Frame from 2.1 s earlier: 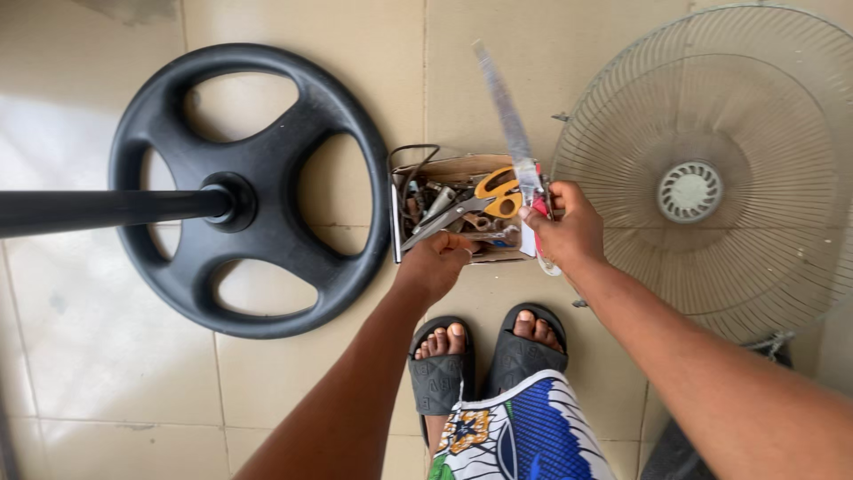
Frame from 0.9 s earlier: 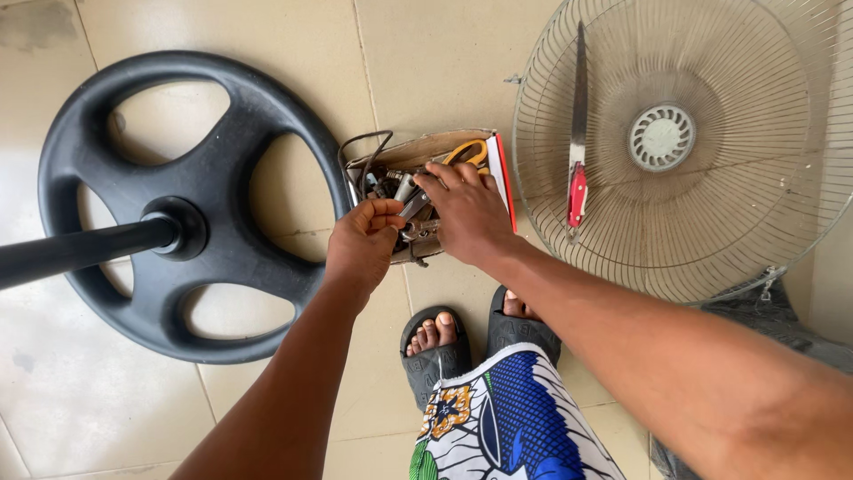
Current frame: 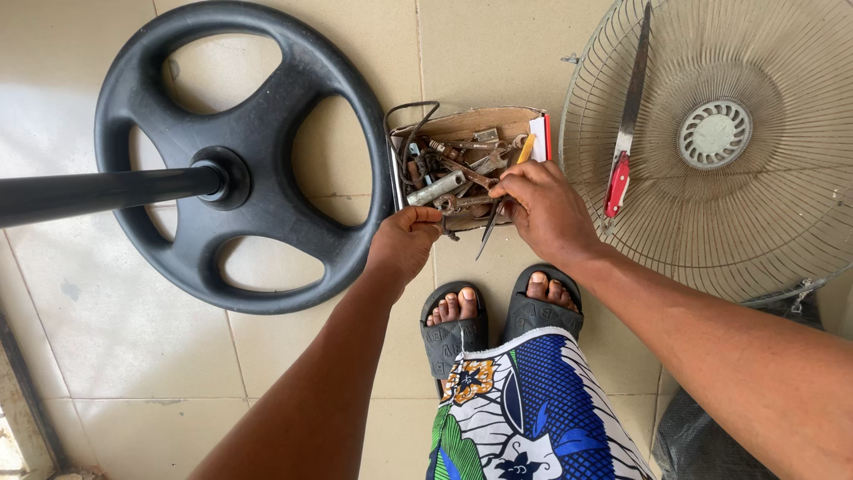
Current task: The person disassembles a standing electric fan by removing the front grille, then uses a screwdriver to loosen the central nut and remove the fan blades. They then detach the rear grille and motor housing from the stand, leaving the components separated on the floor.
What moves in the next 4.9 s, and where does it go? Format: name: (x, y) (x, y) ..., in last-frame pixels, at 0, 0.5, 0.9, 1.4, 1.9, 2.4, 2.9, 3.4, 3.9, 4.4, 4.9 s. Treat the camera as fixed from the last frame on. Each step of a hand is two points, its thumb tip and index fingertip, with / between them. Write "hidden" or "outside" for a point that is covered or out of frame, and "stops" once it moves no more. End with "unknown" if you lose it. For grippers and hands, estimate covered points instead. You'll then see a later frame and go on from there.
yellow-handled scissors: (508, 191) (503, 195) (507, 205) (525, 210) (525, 210) (525, 210) (525, 210) (525, 210) (525, 210) (525, 210) hidden
black screwdriver: hidden (478, 207) (478, 207) (473, 213) (564, 260) hidden hidden hidden hidden hidden hidden
left hand: (438, 232)/(437, 224) (460, 234)/(461, 225) (455, 236)/(456, 228) (449, 253)/(448, 242) (469, 347)/(516, 356) unknown
right hand: (512, 210)/(495, 195) (512, 216)/(500, 206) (522, 211)/(497, 203) (464, 208)/(489, 207) (530, 261)/(496, 281) unknown

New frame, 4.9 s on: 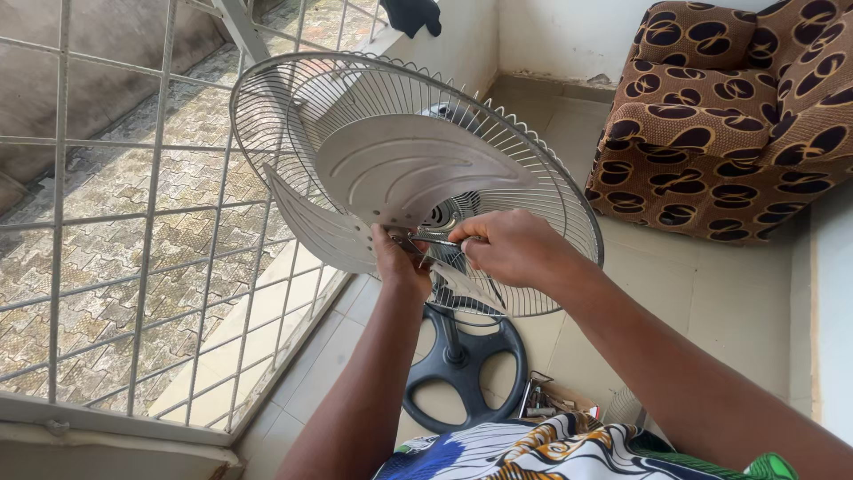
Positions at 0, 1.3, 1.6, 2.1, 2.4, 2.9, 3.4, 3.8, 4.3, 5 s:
black screwdriver: (464, 243) (473, 246) (475, 243) (475, 243) (474, 255) (465, 252) (473, 253) (472, 256) (467, 259) (476, 268)
right hand: (468, 248)/(456, 236) (452, 235)/(434, 239) (458, 238)/(436, 235) (453, 228)/(432, 237) (450, 249)/(434, 234) (448, 251)/(423, 231) (445, 238)/(424, 251) (442, 252)/(421, 250) (450, 259)/(444, 255) (443, 237)/(428, 270)

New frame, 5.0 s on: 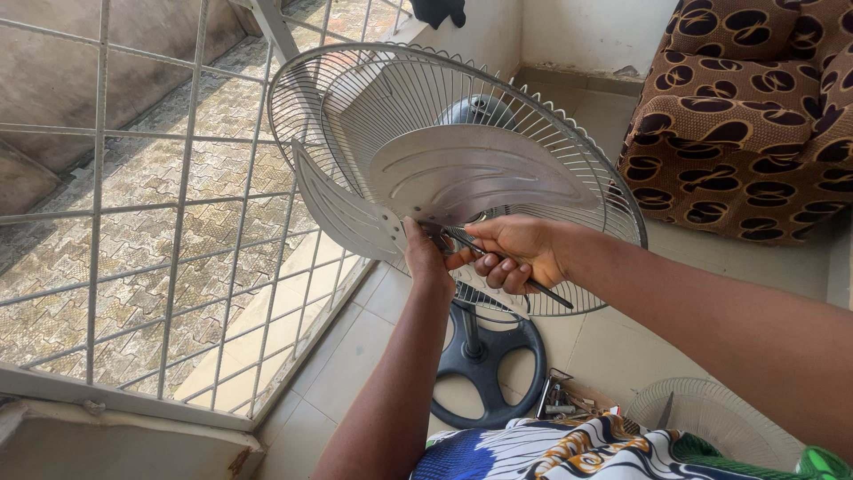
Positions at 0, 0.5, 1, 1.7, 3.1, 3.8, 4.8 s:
right hand: (468, 231)/(452, 265) (468, 240)/(460, 260) (470, 250)/(452, 267) (463, 243)/(447, 263) (457, 234)/(475, 249) (452, 238)/(475, 262) (459, 240)/(483, 259)

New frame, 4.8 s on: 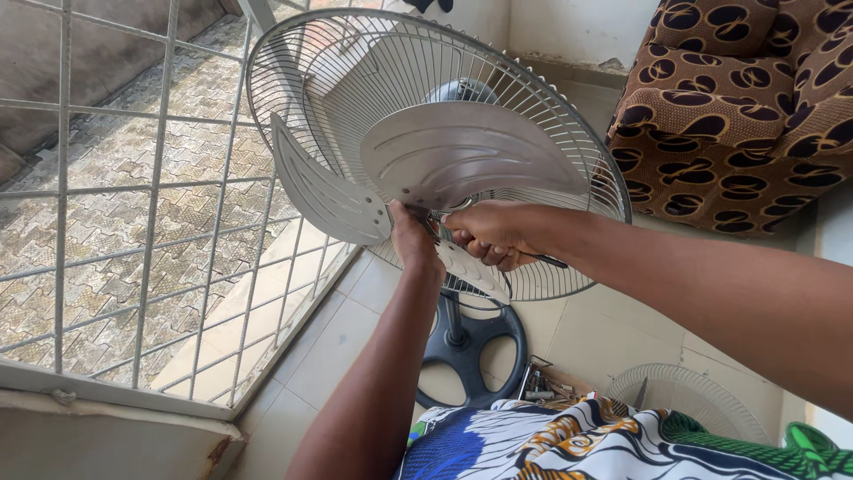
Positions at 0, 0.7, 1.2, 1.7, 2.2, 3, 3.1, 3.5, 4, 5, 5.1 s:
black screwdriver: (497, 243) (481, 237) (485, 237) (485, 230) (485, 222) (484, 236) (483, 232) (488, 226) (479, 249) (480, 230) (488, 234)
right hand: (448, 219)/(472, 238) (445, 223)/(474, 244) (449, 227)/(475, 237) (461, 217)/(442, 218) (463, 222)/(446, 208) (460, 228)/(449, 220) (459, 229)/(448, 217) (469, 225)/(453, 218) (463, 238)/(454, 239) (468, 241)/(461, 225) (470, 224)/(461, 224)

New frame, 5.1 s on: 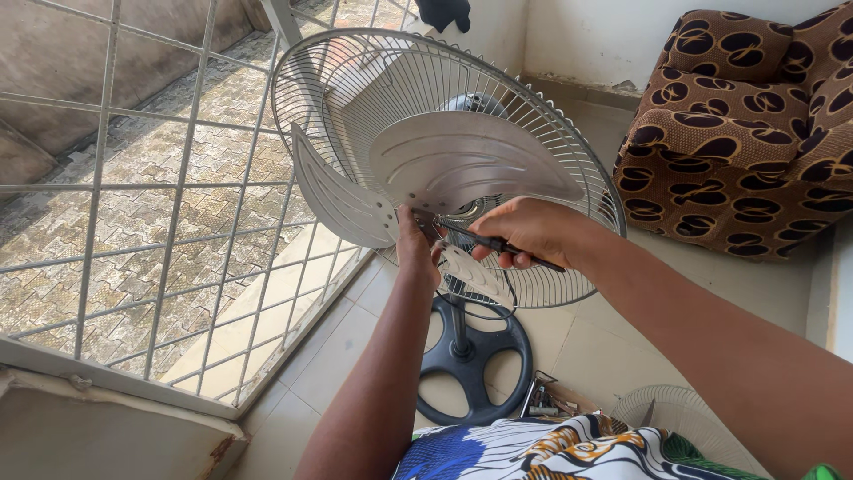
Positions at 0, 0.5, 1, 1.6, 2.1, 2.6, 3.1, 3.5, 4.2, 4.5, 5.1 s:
right hand: (479, 233)/(470, 233) (483, 249)/(478, 225) (483, 237)/(478, 228) (487, 256)/(483, 225) (481, 245)/(476, 233) (482, 246)/(477, 234) (490, 243)/(478, 225) (493, 232)/(481, 230) (491, 236)/(485, 223) (485, 236)/(483, 222) (488, 241)/(479, 232)

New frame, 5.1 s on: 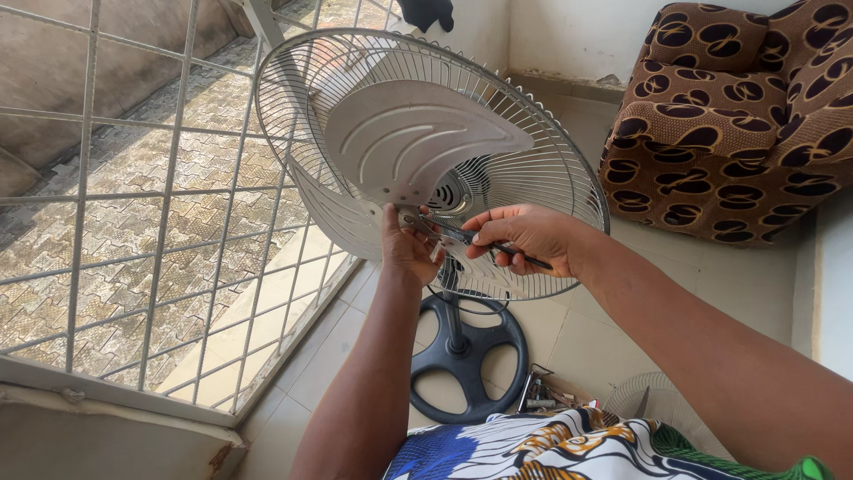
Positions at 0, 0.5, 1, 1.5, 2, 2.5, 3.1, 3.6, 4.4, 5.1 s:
black screwdriver: (489, 245) (491, 246) (448, 203) (474, 206) (513, 225) (575, 317) (763, 451) (673, 421) (601, 424) (729, 362)
small metal screw: (429, 221) (429, 221) (425, 220) (440, 213) (482, 239) (542, 322) hidden hidden (594, 409) hidden
left hand: (390, 202)/(425, 211) (388, 203)/(424, 211) (394, 200)/(434, 206) (397, 202)/(430, 211) (416, 238)/(442, 241) (508, 314)/(519, 319) (601, 368)/(604, 371) (586, 367)/(588, 372) (575, 350)/(575, 355) (665, 311)/(665, 315)
right hand: (477, 239)/(468, 230) (463, 236)/(460, 230) (427, 228)/(433, 213) (449, 221)/(455, 222) (483, 239)/(491, 238) (543, 321)/(550, 321) (733, 439)/(728, 438) (651, 413)/(655, 419) (591, 419)/(598, 422) (725, 343)/(716, 340)

